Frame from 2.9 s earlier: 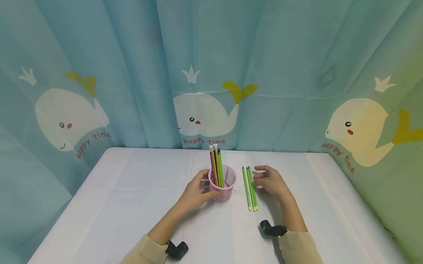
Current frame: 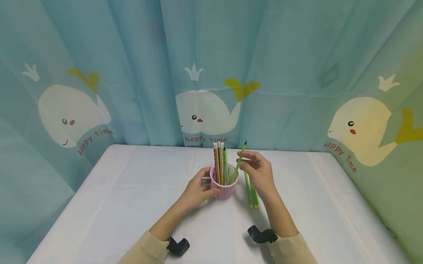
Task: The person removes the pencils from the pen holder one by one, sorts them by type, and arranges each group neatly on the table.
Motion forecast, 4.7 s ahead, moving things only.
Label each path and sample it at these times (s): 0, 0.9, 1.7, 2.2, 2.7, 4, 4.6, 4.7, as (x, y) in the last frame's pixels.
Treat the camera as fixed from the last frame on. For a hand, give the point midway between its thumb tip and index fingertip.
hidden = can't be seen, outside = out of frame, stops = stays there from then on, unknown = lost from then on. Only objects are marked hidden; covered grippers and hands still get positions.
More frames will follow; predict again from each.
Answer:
green pencil: (238, 164) (250, 159) (252, 161) (254, 163) (257, 167) (261, 176) (262, 179) (262, 180)
right hand: (241, 159) (255, 152) (258, 152) (259, 152) (259, 154) (261, 164) (262, 166) (262, 167)

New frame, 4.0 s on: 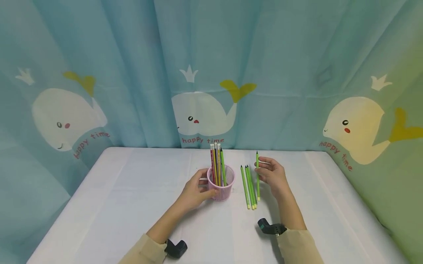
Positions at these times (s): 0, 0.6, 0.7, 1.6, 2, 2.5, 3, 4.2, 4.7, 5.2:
green pencil: (258, 176) (259, 179) (259, 180) (254, 187) stops
green pencil: (223, 169) (223, 169) (223, 169) (223, 169) (223, 169) (223, 169) (223, 169) (223, 168) (228, 164) (233, 161)
right hand: (258, 164) (259, 166) (259, 167) (256, 171) (256, 170) (251, 166) (239, 165) (224, 165) (229, 161) (237, 156)

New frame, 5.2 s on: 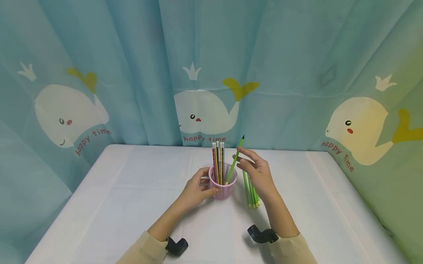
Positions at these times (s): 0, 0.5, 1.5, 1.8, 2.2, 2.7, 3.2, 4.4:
green pencil: (235, 160) (241, 159) (251, 162) (253, 162) (257, 164) (260, 167) (261, 171) (260, 180)
right hand: (239, 155) (244, 153) (253, 153) (256, 151) (260, 153) (262, 157) (262, 161) (260, 170)

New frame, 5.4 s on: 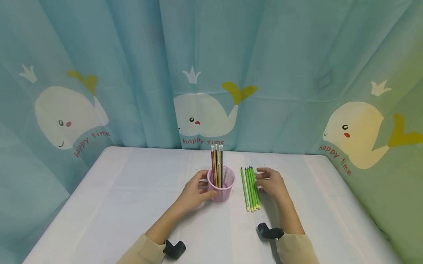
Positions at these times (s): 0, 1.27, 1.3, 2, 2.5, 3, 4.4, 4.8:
red striped pencil with eraser: (213, 166) (213, 166) (213, 166) (213, 167) (212, 167) (204, 167) (184, 163) (184, 168)
left hand: (214, 182) (211, 176) (210, 175) (212, 163) (212, 164) (203, 162) (184, 150) (184, 154)
right hand: (257, 176) (226, 182) stops

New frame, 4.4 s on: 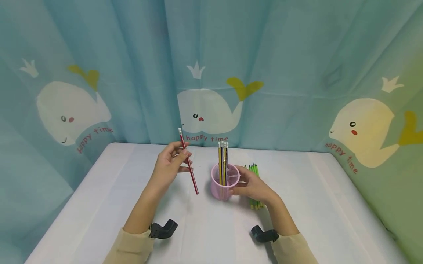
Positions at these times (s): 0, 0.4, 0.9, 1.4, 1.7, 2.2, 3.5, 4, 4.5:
red striped pencil with eraser: (188, 161) (189, 166) (187, 174) (185, 181) (186, 183) (186, 186) (192, 191) stops
left hand: (188, 148) (188, 152) (189, 161) (188, 168) (188, 171) (188, 176) (205, 165) (224, 175) (219, 169)

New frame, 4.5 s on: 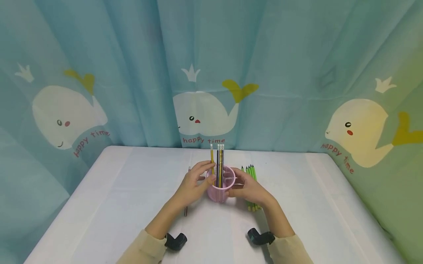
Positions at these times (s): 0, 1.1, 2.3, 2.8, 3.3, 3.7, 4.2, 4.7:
yellow striped pencil with eraser: (212, 165) (201, 158) (186, 156) (184, 159) (183, 163) (183, 171) (180, 179) (180, 187)
left hand: (215, 171) (198, 156) (187, 151) (187, 153) (182, 152) (185, 157) (183, 165) (183, 172)

